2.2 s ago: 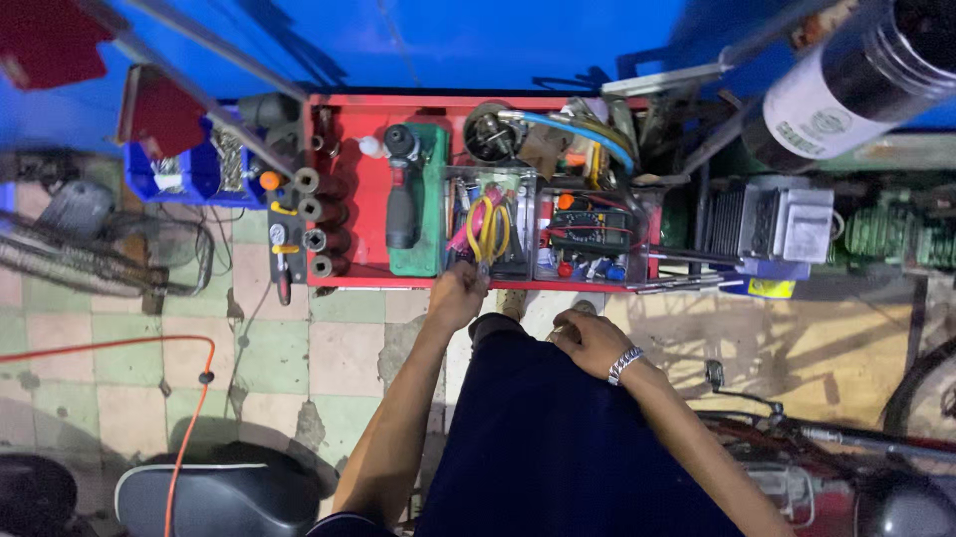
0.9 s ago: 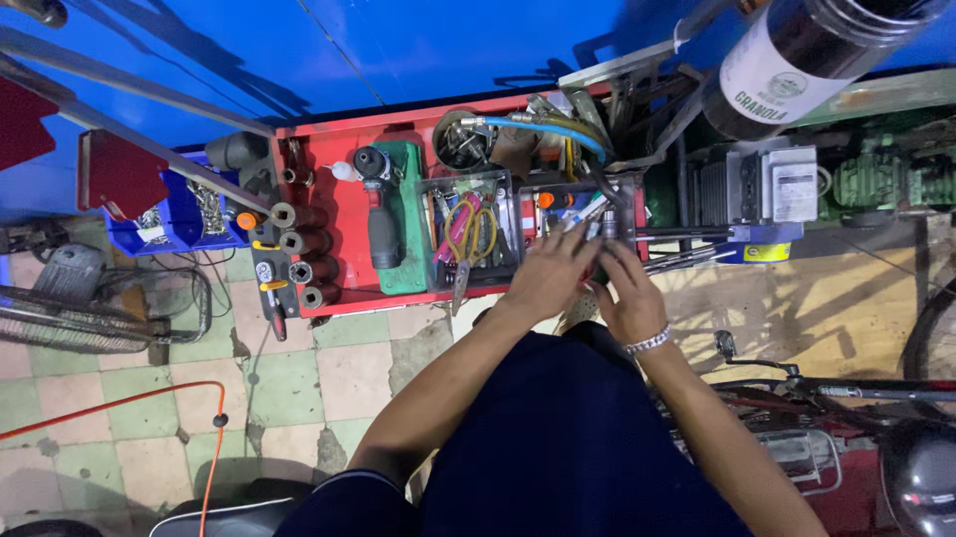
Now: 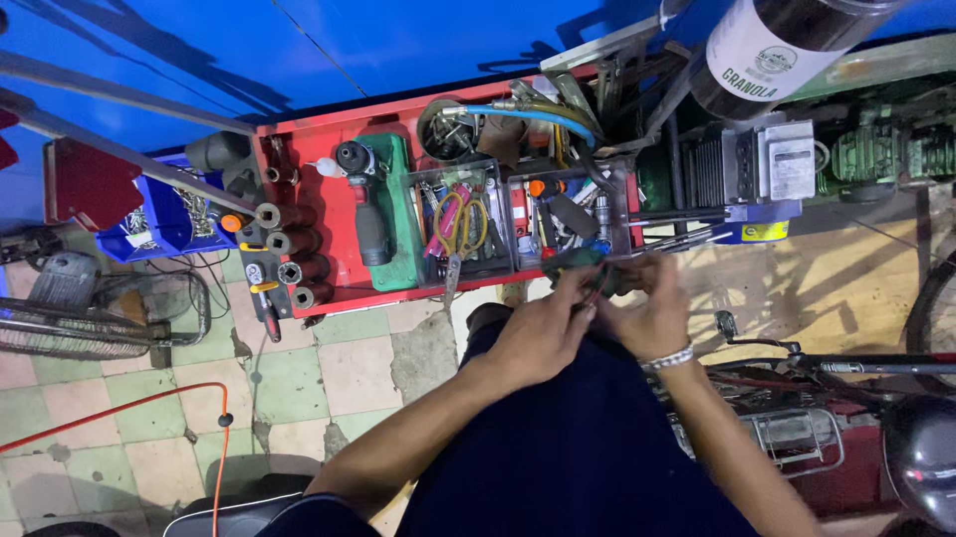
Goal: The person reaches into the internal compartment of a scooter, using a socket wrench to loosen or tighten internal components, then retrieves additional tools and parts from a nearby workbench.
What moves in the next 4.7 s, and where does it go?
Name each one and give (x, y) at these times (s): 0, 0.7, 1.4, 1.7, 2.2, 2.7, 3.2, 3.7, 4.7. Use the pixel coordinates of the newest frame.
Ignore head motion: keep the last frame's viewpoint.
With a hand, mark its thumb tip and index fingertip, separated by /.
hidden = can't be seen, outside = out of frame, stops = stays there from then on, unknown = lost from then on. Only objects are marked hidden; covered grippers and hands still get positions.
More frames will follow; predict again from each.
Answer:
yellow-handled scissors: (462, 239) (462, 239) (462, 239) (462, 239) (462, 239) (465, 223) (445, 223) stops
green and black multimeter with leads: (586, 272) (585, 280) (583, 305) (584, 304) (592, 300) (596, 287) (613, 295) (618, 311) (613, 323)
pink utility knife: (447, 221) (447, 221) (441, 224) (427, 247) (558, 230) (573, 214) stops
left hand: (592, 313)/(593, 275) (590, 312)/(568, 282) (432, 249)/(428, 244) (425, 272)/(406, 262) (547, 269)/(538, 253) (466, 264)/(446, 250) (473, 256)/(454, 240) (572, 254)/(559, 238) (572, 221)/(578, 204)
right hand: (592, 297)/(625, 256) (594, 267)/(574, 269) (591, 272)/(573, 279) (592, 271)/(574, 279) (606, 266)/(586, 273) (606, 254)/(596, 260) (624, 259)/(612, 264) (635, 280)/(624, 283) (628, 294)/(618, 300)

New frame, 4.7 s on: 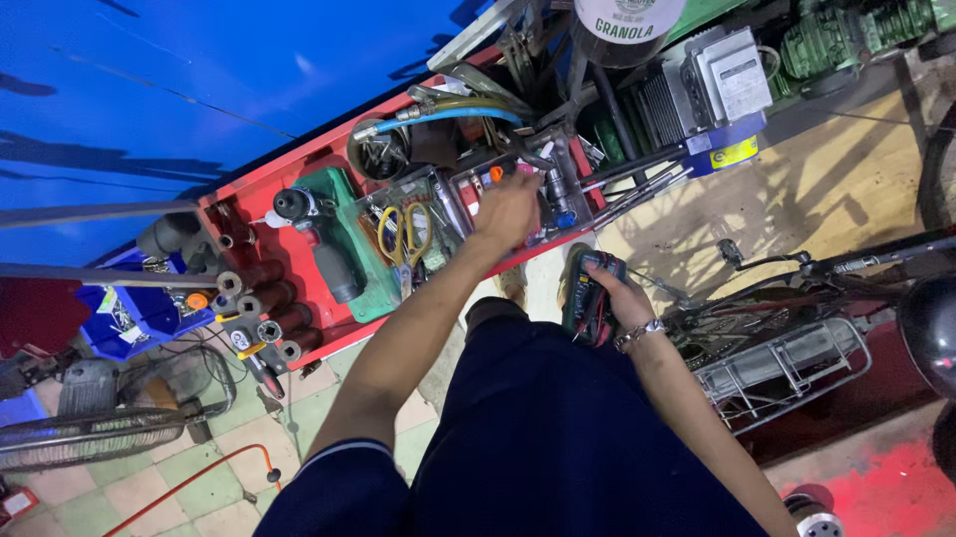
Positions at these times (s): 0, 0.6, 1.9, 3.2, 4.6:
green and black multimeter with leads: (590, 294) (592, 292) (542, 257) hidden hidden
chrome deep socket: hidden hidden (442, 249) outside outside
left hand: (524, 204)/(527, 185) (473, 192)/(462, 184) (457, 235)/(452, 242) outside outside
right hand: (593, 263)/(588, 270) (595, 261)/(591, 268) (532, 220)/(536, 219) outside outside

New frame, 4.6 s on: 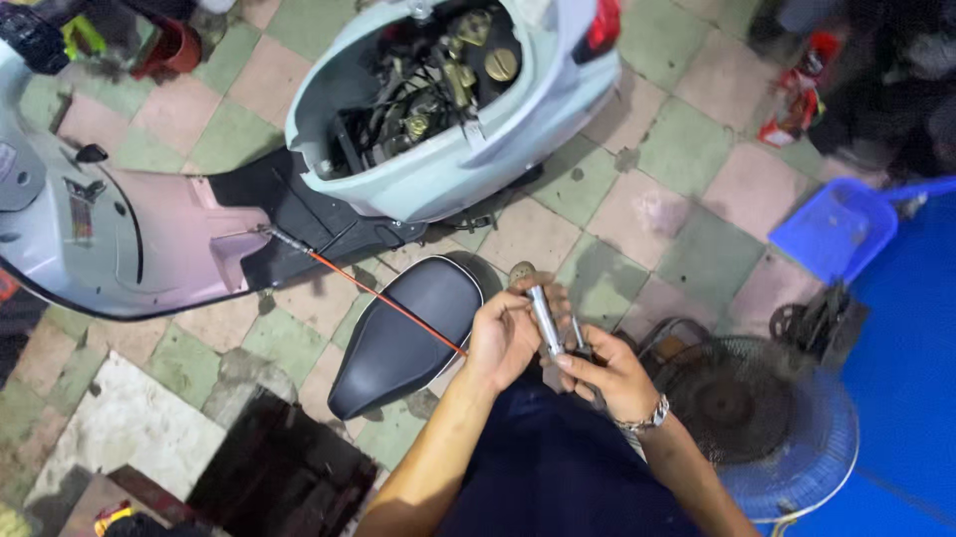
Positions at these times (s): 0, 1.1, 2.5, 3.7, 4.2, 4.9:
chrome deep socket: (545, 321) (431, 121) hidden hidden hidden hidden
slim metal wrench: (580, 342) (473, 80) (386, 119) (386, 115) hidden hidden
left hand: (522, 295)/(552, 271) (417, 106)/(411, 109) (381, 136)/(361, 145) (370, 134)/(365, 146) stops
right hand: (563, 354)/(557, 345) (468, 89)/(465, 104) (396, 119)/(400, 119) (386, 117)/(390, 113) (371, 132)/(380, 135) (373, 116)/(376, 119)

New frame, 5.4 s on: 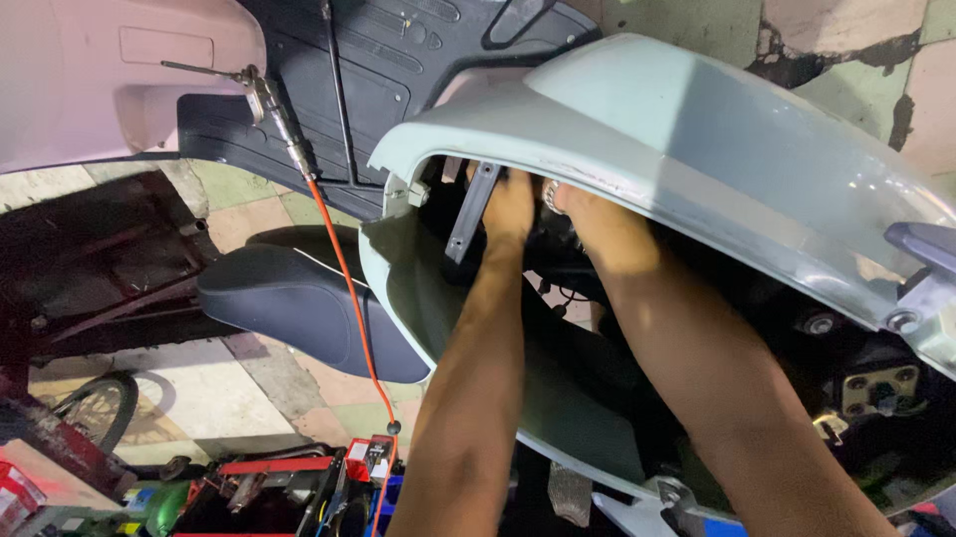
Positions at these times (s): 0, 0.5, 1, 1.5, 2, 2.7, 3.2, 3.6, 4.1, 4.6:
left hand: (515, 155)/(504, 151) (515, 136)/(490, 118) (517, 147)/(493, 133) (518, 157)/(496, 147) (528, 125)/(512, 121) (533, 141)/(526, 141) (516, 157)/(479, 138) (545, 131)/(517, 109) (551, 135)/(522, 116) (541, 130)/(518, 112)
right hand: (564, 137)/(566, 125) (563, 141)/(566, 129) (589, 123)/(594, 115) (597, 131)/(599, 125) (616, 150)/(616, 146) (620, 144)/(620, 143) (575, 138)/(584, 139) (620, 203)/(638, 202) (630, 215)/(656, 187) (627, 209)/(650, 179)

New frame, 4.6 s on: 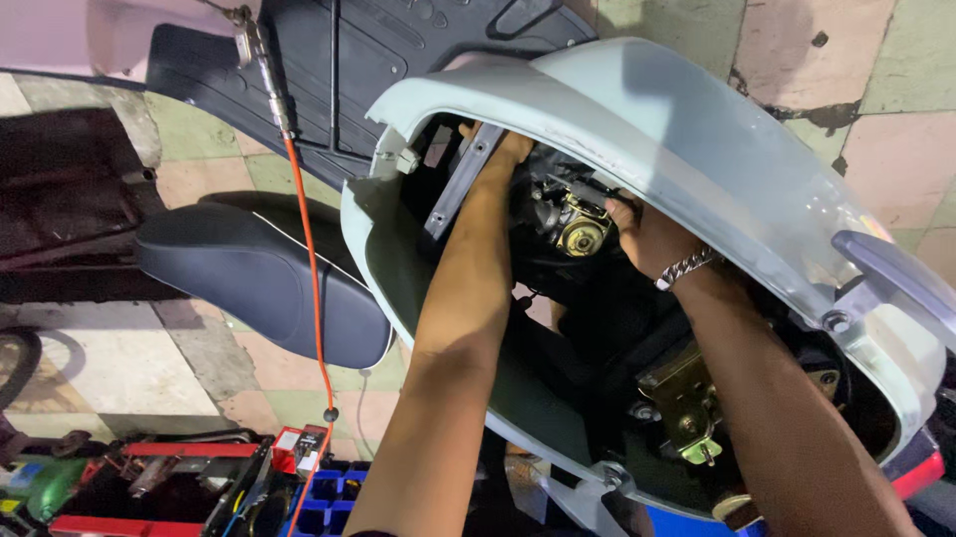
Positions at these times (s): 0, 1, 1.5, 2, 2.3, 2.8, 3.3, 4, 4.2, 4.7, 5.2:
left hand: (532, 121)/(512, 101) (533, 120)/(515, 105) (538, 121)/(518, 107) (534, 119)/(519, 107) (538, 117)/(519, 105) (525, 118)/(512, 106) (544, 116)/(526, 105) (536, 108)/(524, 100) (532, 106)/(521, 97) stops
right hand: (606, 205)/(629, 181) (604, 211)/(622, 197) (605, 210)/(627, 184) (605, 210)/(619, 204) (606, 209)/(620, 203) (603, 209)/(618, 202) (606, 212)/(622, 201) (603, 213)/(618, 206) (607, 209)/(623, 201) (608, 201)/(617, 188) (608, 201)/(625, 182)

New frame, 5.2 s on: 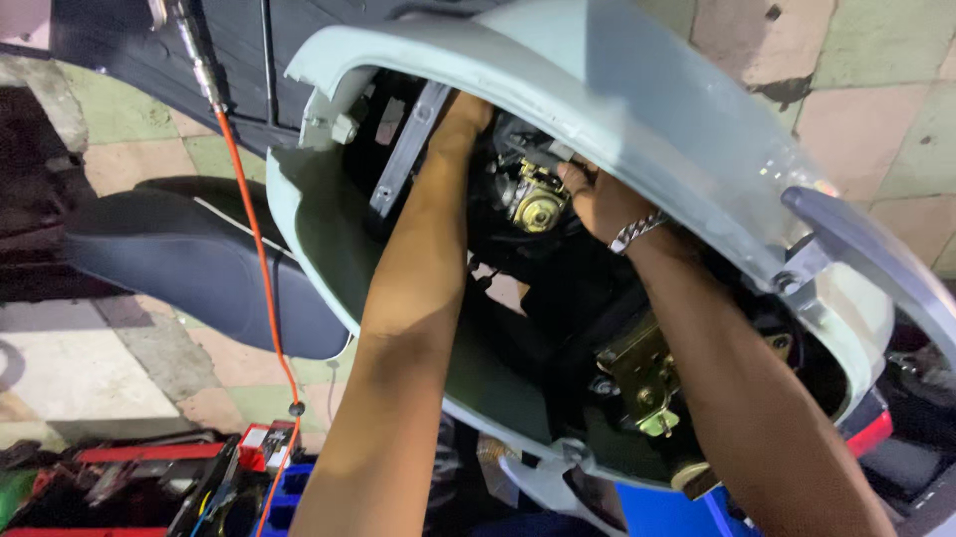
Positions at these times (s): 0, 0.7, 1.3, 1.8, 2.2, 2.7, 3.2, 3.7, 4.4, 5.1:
slim metal wrench: (550, 161) (544, 169) (562, 152) (547, 173) (553, 211) (561, 264) (570, 326) (568, 335) (573, 329) (574, 328)
left hand: (490, 74)/(478, 67) (486, 81)/(471, 64) (483, 91)/(469, 64) (483, 91)/(462, 63) (470, 201)/(463, 166) (574, 411)/(572, 390) (530, 242)/(523, 231) (533, 242)/(526, 226) (535, 232)/(531, 217) (504, 233)/(511, 221)
right hand: (562, 175)/(579, 156) (559, 178)/(575, 159) (563, 176)/(577, 179) (561, 184)/(580, 175) (580, 221)/(595, 204) (600, 357)/(620, 346) (588, 349)/(602, 323) stops

